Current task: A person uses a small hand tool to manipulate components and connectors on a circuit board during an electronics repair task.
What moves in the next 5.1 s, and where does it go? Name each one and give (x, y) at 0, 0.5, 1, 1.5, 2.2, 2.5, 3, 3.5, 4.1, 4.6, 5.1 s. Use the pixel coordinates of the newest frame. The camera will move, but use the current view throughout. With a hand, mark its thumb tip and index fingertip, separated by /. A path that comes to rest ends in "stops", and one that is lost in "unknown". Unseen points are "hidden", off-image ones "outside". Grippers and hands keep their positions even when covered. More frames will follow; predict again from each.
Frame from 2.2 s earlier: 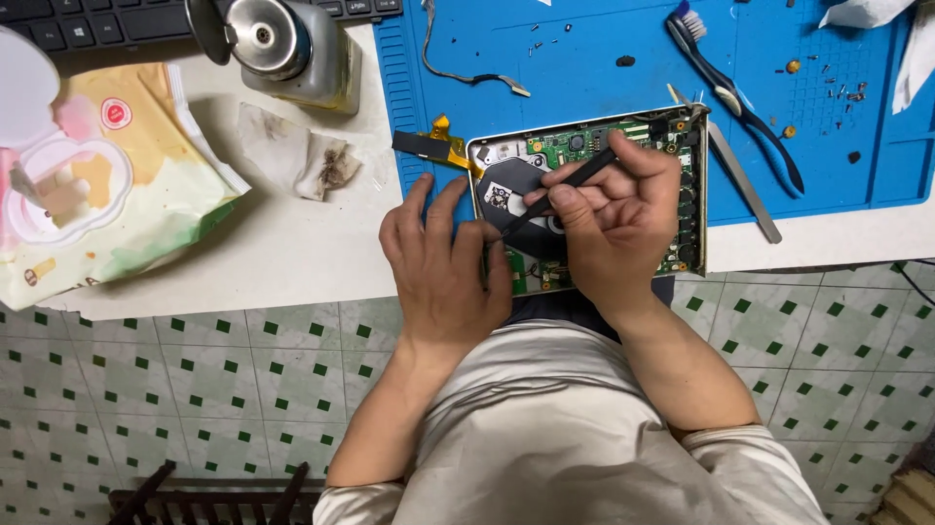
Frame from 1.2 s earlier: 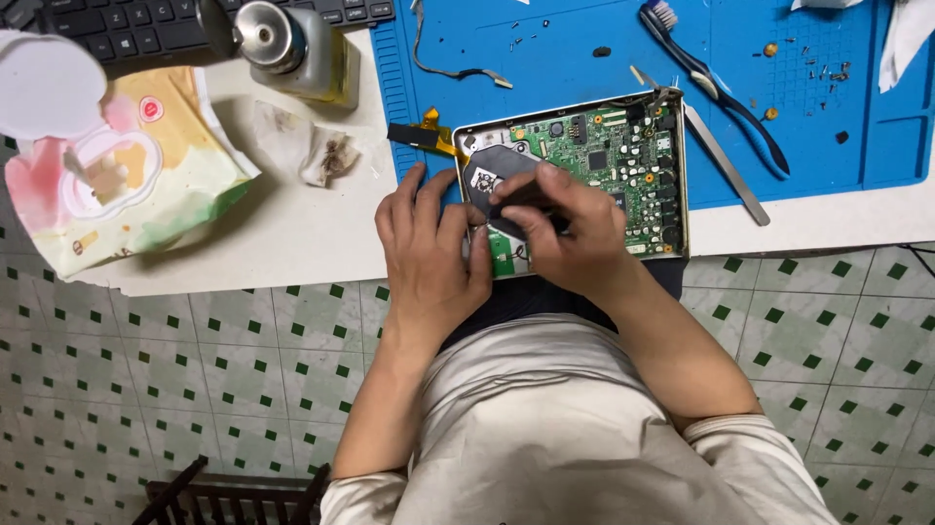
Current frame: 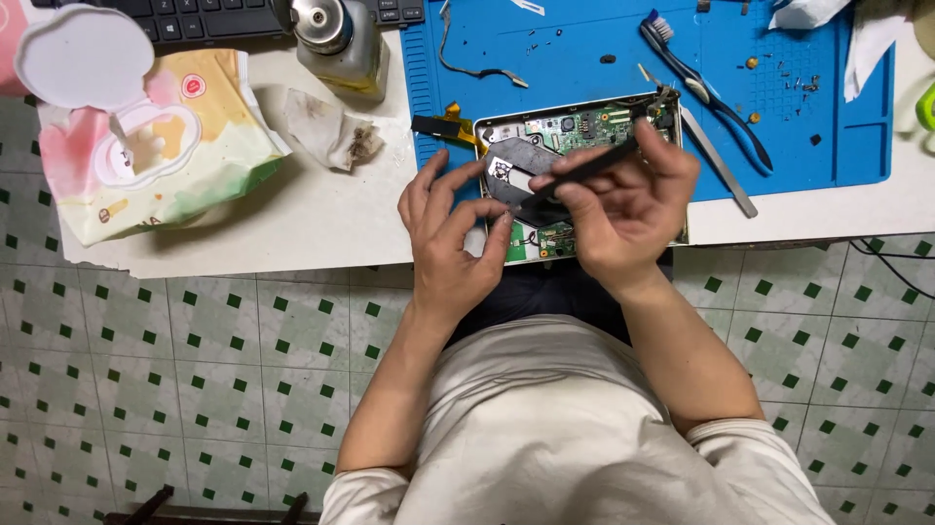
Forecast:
black precision screwdriver: (581, 172) (596, 198) (598, 215) (607, 233) (618, 250) (629, 254) (630, 266) (648, 261) (664, 290) (659, 291) (654, 287)
left hand: (508, 211)/(502, 213) (516, 223)/(509, 225) (520, 221)/(514, 228) (522, 231)/(518, 235) (539, 244)/(532, 251) (544, 248)/(538, 256) (549, 247)/(541, 255) (552, 249)/(543, 255) (551, 255)/(547, 259) (552, 256)/(550, 258) (559, 258)/(553, 260)
right hand: (567, 184)/(636, 133) (577, 209)/(660, 171) (572, 225)/(667, 186) (578, 239)/(687, 210) (580, 255)/(696, 237) (595, 254)/(714, 241) (586, 273)/(683, 252) (625, 270)/(721, 251) (633, 290)/(750, 288) (622, 290)/(743, 287) (613, 289)/(722, 284)

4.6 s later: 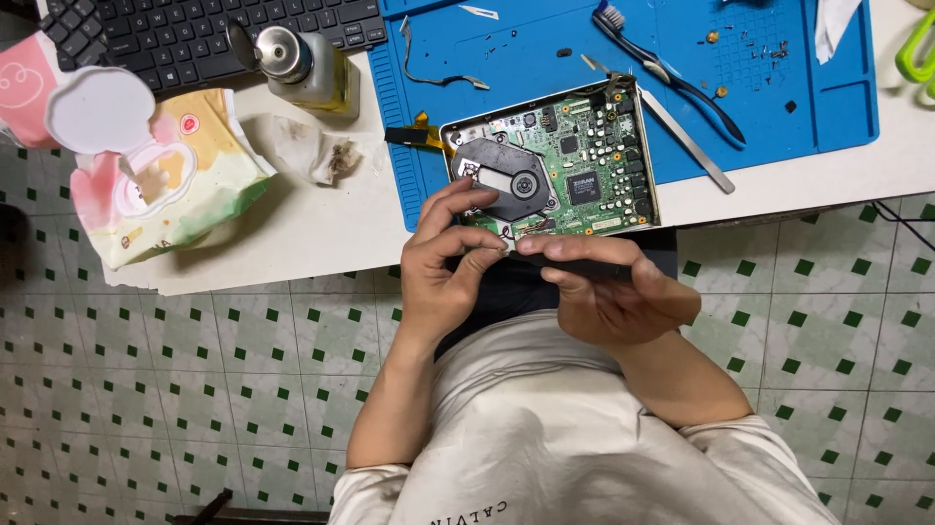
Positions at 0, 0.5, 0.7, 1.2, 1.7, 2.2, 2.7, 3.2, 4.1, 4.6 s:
black precision screwdriver: (579, 267) (582, 265) (568, 267) (565, 251) (547, 223) (522, 177) (509, 155) (509, 157) (495, 188) (485, 194)
left hand: (505, 245)/(503, 247) (511, 246)/(506, 249) (508, 244)/(505, 249) (503, 237)/(501, 244) (492, 232)/(486, 224) (460, 244)/(459, 232) (467, 250)/(468, 241) (465, 249)/(468, 242) (465, 246)/(470, 241) (461, 243)/(465, 238)
right hand: (555, 270)/(642, 256) (555, 270)/(632, 255) (548, 270)/(619, 266) (548, 253)/(623, 236) (533, 227)/(600, 188) (509, 194)/(561, 145) (499, 166)/(546, 111) (501, 164)/(545, 111) (491, 196)/(528, 162) (489, 200)/(510, 172)

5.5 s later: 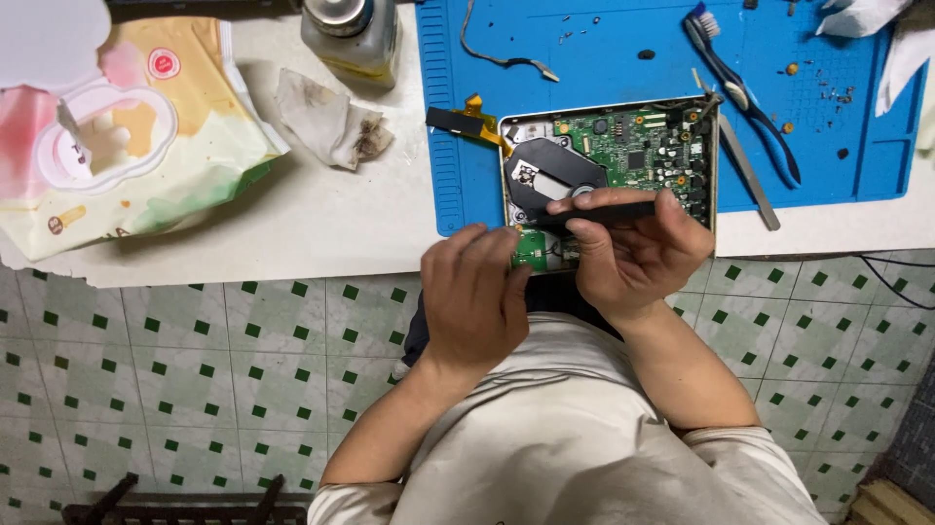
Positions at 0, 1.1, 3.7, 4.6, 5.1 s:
black precision screwdriver: (596, 214) outside outside outside outside
left hand: (528, 266)/(522, 234) (884, 109)/(871, 100) (378, 241)/(359, 220) (397, 226)/(400, 213) (445, 210)/(449, 204)
right hand: (582, 220)/(667, 197) outside outside outside outside

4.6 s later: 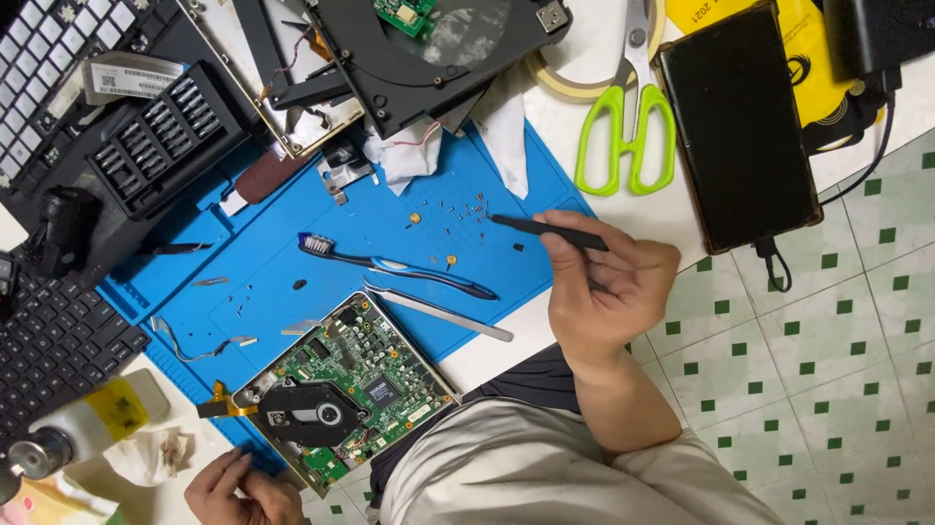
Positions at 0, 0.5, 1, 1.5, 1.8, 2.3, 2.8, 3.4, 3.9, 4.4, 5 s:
black precision screwdriver: (551, 230) (557, 228) (554, 230) (553, 256) (521, 353) (439, 437) (398, 482) (346, 503) (359, 488) (326, 513) (312, 524)
left hand: (248, 468)/(250, 452) (243, 466)/(246, 457) (243, 468)/(251, 454) (235, 496)/(242, 492) (379, 445)/(364, 389) (350, 435)/(362, 414) (317, 438)/(327, 439) (324, 436)/(337, 436) (328, 435)/(341, 435) (319, 450)/(328, 451) (318, 460)/(334, 458)
right hand: (550, 231)/(597, 244) (557, 230)/(604, 233) (552, 229)/(601, 233) (562, 259)/(617, 250) (540, 336)/(603, 375) (471, 445)/(513, 471) (412, 455)/outside (367, 489)/(364, 513) (379, 484)/(377, 489) (353, 483)/outside (337, 506)/outside

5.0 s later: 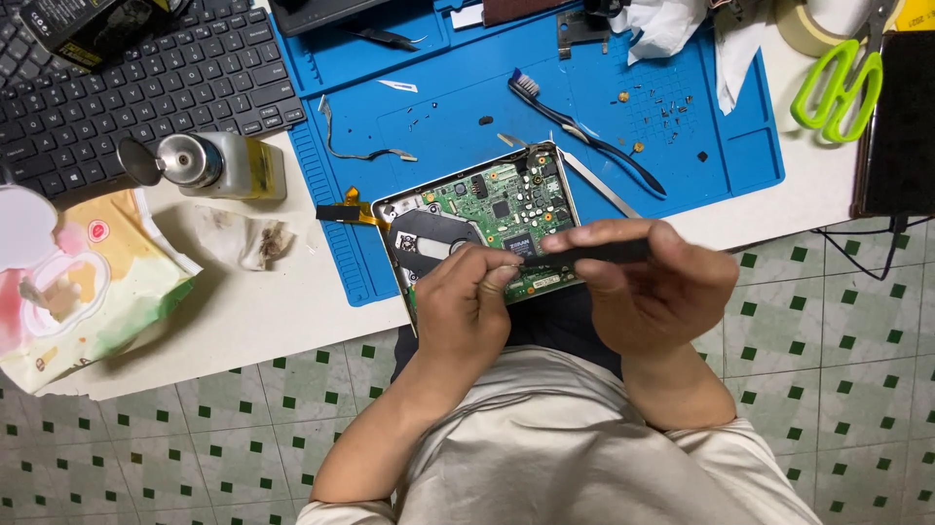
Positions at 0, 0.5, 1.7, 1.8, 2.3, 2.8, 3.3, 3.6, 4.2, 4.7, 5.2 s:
black precision screwdriver: (592, 254) (597, 241) (612, 246) (587, 272) (553, 288) (485, 276) (439, 271) (422, 291) stops
left hand: (505, 258)/(517, 264) (499, 261)/(513, 263) (485, 273)/(510, 279) (497, 285)/(518, 284) (474, 302)/(498, 286) (423, 285)/(433, 273) (422, 322)/(426, 309) (425, 346)/(429, 312) (434, 341)/(433, 309) stops
right hand: (591, 262)/(661, 235) (588, 248)/(671, 214) (600, 240)/(664, 232) (580, 271)/(649, 259) (553, 291)/(608, 284) (483, 274)/(528, 268) (452, 276)/(467, 259) (424, 298)/(417, 302) (420, 293)/(411, 300) (420, 293)/(412, 298) (423, 294)/(419, 301)

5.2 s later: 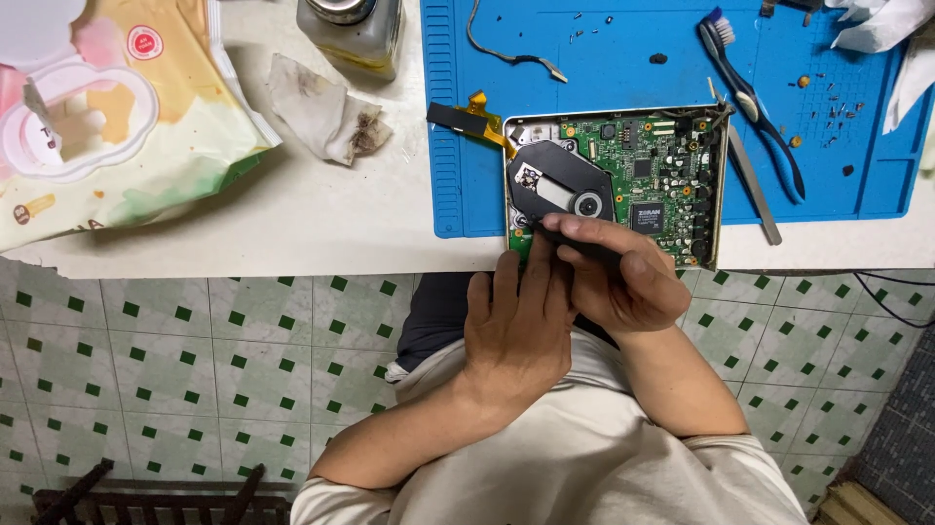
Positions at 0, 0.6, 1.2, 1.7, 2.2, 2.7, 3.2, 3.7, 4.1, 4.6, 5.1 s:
black precision screwdriver: (584, 246) (583, 245) (576, 242) (570, 233) (562, 231) (556, 218) (553, 216) (557, 222) (558, 226) (559, 223) (550, 218)
left hand: (573, 297)/(555, 268) (568, 296)/(556, 266) (562, 293)/(556, 267) (553, 298)/(559, 265) (547, 300)/(556, 266) (566, 299)/(558, 276) (571, 296)/(559, 271) (573, 296)/(558, 274) (567, 294)/(558, 277) (569, 297)/(558, 280) (560, 294)/(556, 282)
right hand: (559, 247)/(604, 258) (558, 246)/(601, 256) (558, 243)/(598, 253) (555, 247)/(608, 234) (550, 240)/(593, 235) (542, 228)/(588, 205) (530, 226)/(574, 198) (536, 228)/(577, 207) (532, 234)/(575, 213) (532, 231)/(590, 211) (526, 229)/(575, 211)

